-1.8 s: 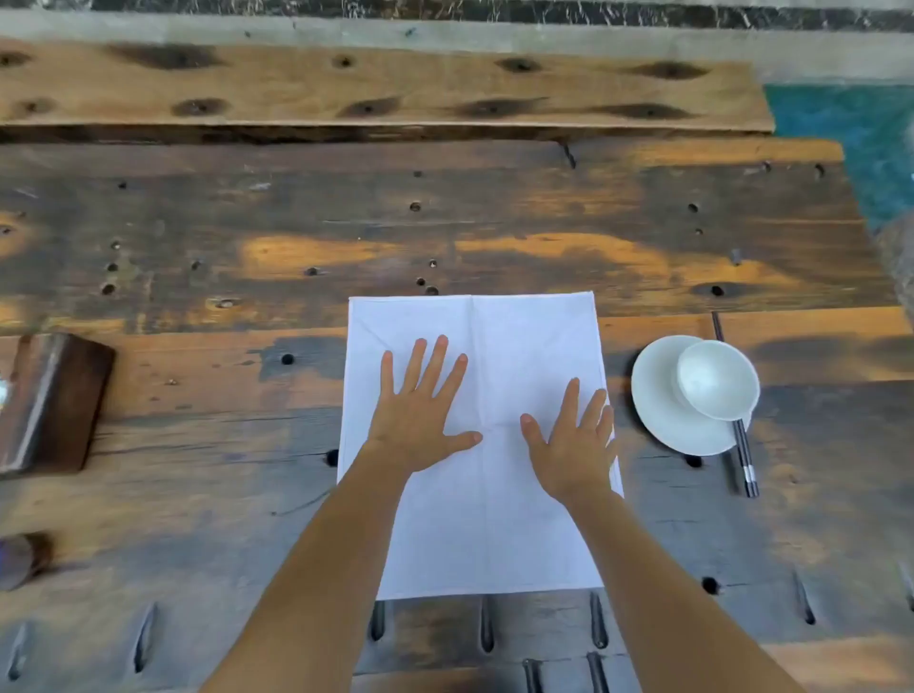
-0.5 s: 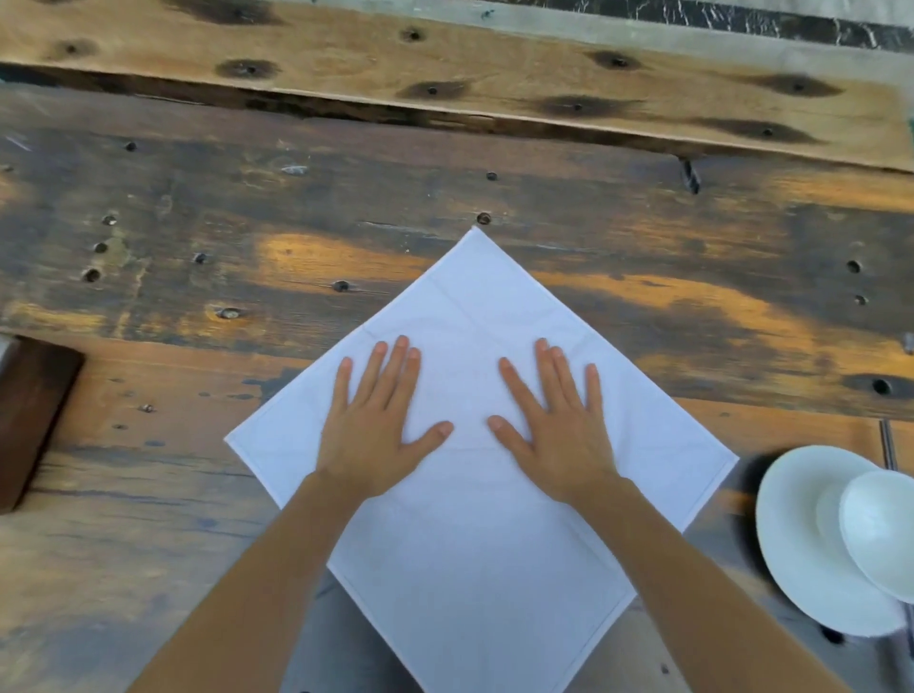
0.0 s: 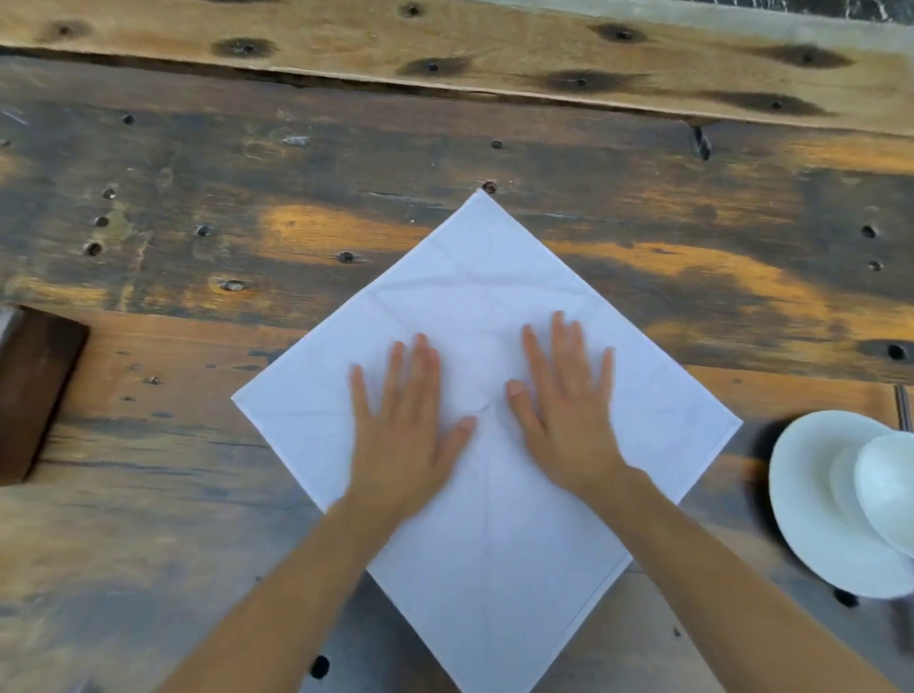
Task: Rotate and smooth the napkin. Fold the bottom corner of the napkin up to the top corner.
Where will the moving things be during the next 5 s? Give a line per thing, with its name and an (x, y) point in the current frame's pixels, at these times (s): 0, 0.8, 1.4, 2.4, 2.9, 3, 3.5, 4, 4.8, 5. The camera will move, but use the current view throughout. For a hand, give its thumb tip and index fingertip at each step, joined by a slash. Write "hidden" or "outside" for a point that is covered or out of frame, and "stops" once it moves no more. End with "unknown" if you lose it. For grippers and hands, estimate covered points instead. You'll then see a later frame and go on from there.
white cloth napkin: (487, 421) (480, 405) (467, 410) (473, 407) (478, 416) (476, 420) (481, 418) (474, 423) (473, 371) (469, 353)
left hand: (456, 414)/(422, 355) (496, 470)/(470, 418) (336, 393)/(317, 347) (392, 396)/(385, 342) (425, 495)/(427, 426) (453, 562)/(463, 489) (456, 665)/(464, 634) (444, 580)/(454, 590) (425, 350)/(424, 367) (419, 309)/(410, 324)
right hand: (516, 383)/(530, 329) (430, 295)/(439, 246) (589, 372)/(612, 324) (572, 403)/(612, 350) (565, 430)/(597, 363) (537, 477)/(544, 412) (494, 648)/(501, 637) (498, 677)/(487, 581) (518, 345)/(532, 372) (512, 299)/(523, 321)

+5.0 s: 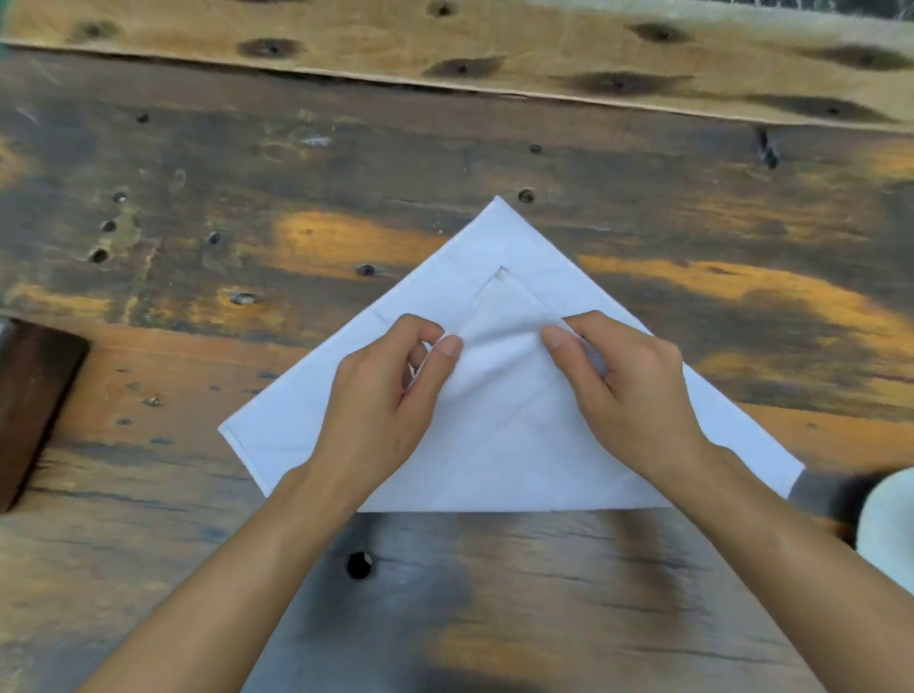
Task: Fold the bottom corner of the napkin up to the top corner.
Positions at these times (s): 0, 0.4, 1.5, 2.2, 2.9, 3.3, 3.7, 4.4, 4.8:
white cloth napkin: (507, 393) (494, 369) (493, 364) (493, 353) (502, 320) (472, 361) (462, 364) (482, 352) (488, 365)
left hand: (451, 339)/(439, 357) (449, 287)/(444, 288) (447, 238)/(415, 273) (413, 345)/(405, 320) (360, 380)/(341, 331) (313, 401)/(289, 351) (298, 398)/(269, 346) (298, 483)/(256, 409) (280, 472)/(253, 414)
right hand: (559, 329)/(571, 356) (551, 277)/(556, 300) (543, 238)/(556, 258) (549, 230)/(561, 252) (353, 310)/(354, 257) (377, 295)/(381, 246) (394, 254)/(422, 204) (223, 472)/(281, 391) (293, 473)/(360, 391)

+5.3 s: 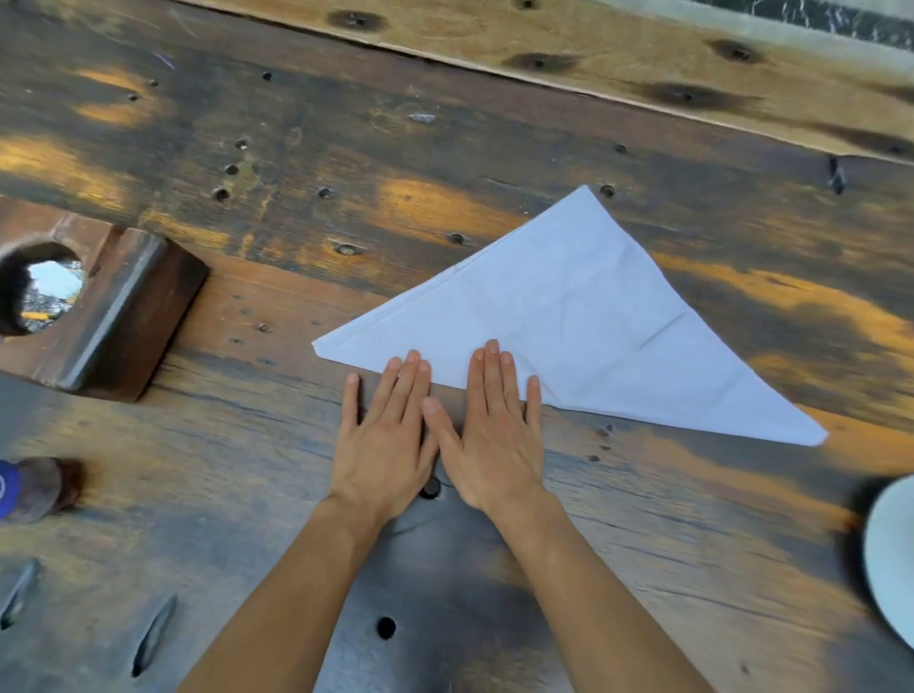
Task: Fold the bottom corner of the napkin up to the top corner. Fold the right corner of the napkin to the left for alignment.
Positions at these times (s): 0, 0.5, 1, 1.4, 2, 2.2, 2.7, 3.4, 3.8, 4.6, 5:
white cloth napkin: (571, 326) (579, 327) (586, 319) (598, 318) (564, 321) (561, 322) (557, 329) (542, 363) (526, 359) (543, 353) (549, 349)
left hand: (437, 418)/(417, 364) (502, 430)/(475, 369) (547, 424)/(527, 369) (605, 420)/(595, 365) (623, 423)/(614, 371) (609, 428)/(604, 377) (617, 429)/(602, 378) (576, 289)/(575, 244) (558, 267)/(568, 216) (568, 258)/(570, 216) (572, 257)/(574, 215)
right hand: (432, 402)/(484, 348) (481, 411)/(523, 358) (545, 426)/(583, 371) (603, 422)/(634, 376) (625, 435)/(656, 393) (635, 443)/(666, 394) (730, 432)/(769, 400) (645, 363)/(691, 330) (517, 264)/(568, 235) (673, 368)/(737, 355) (666, 351)/(738, 340)

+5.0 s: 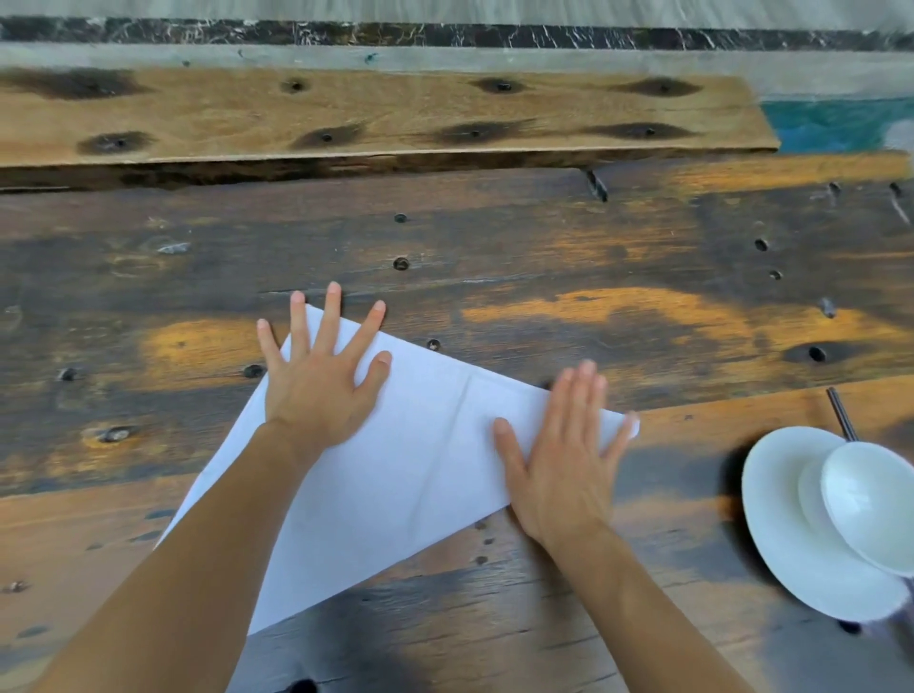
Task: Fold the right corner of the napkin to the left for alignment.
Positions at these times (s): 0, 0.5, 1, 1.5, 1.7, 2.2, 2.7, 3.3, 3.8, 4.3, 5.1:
white cloth napkin: (393, 457) (391, 460) (385, 464) (395, 457) (424, 453) (477, 504) (496, 540) (453, 504) (443, 480) (429, 468) (431, 474)
left hand: (381, 351)/(373, 302) (377, 351)/(371, 303) (385, 348)/(377, 296) (522, 558)/(508, 508) (544, 613)/(499, 541) outside/(523, 607) (503, 668)/(494, 617) (446, 628)/(437, 598) (421, 606)/(419, 579) (416, 585)/(404, 575) (464, 637)/(427, 574)
right hand: (505, 416)/(569, 374) (450, 384)/(456, 336) (549, 412)/(559, 363) (579, 465)/(604, 413) (587, 548)/(619, 497) (615, 658)/(627, 639) outside (586, 484)/(584, 478) (547, 385)/(547, 387) (534, 363)/(550, 368) (538, 359)/(550, 345)

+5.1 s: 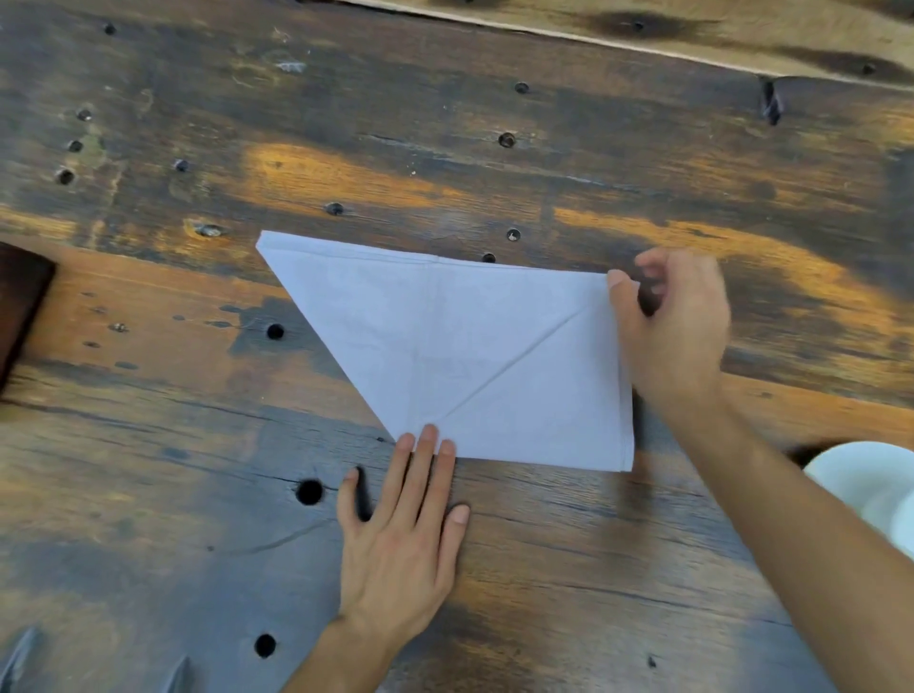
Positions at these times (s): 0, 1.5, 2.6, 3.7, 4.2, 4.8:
white cloth napkin: (471, 354) (468, 345) (470, 350) (470, 346) (459, 351) (497, 399)
left hand: (456, 504)/(440, 441) (458, 501)/(441, 439) (458, 501)/(439, 439) (464, 522)/(441, 445) (458, 501)/(441, 438) (459, 507)/(413, 444)
right hand: (621, 275)/(640, 266) (528, 431)/(519, 347) (640, 281)/(634, 283) (387, 498)/(420, 406) (523, 492)/(571, 421) (488, 654)/(540, 564)

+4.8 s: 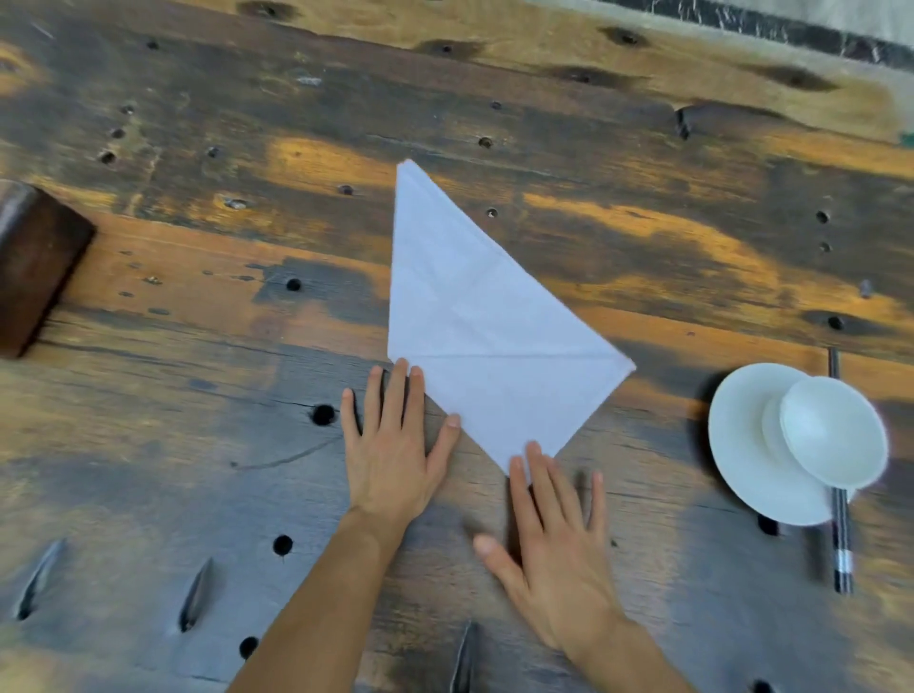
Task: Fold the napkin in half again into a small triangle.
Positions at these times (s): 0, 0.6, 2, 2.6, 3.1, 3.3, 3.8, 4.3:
white cloth napkin: (483, 329) (492, 341) (522, 391) (531, 392) (524, 395) (524, 391) (529, 388) (527, 434)
left hand: (453, 417)/(412, 375) (492, 473)/(407, 364) (433, 501)/(447, 344) (497, 380)/(479, 304) (553, 253)/(545, 233) (562, 238)/(562, 226) (501, 272)/(510, 263) (449, 353)/(467, 319)
right hand: (481, 528)/(521, 469) (449, 432)/(488, 371) (543, 599)/(571, 526) (588, 426)/(595, 406) (588, 239)/(608, 234) (576, 226)/(592, 232) (591, 214)/(595, 212) (644, 391)/(645, 378)

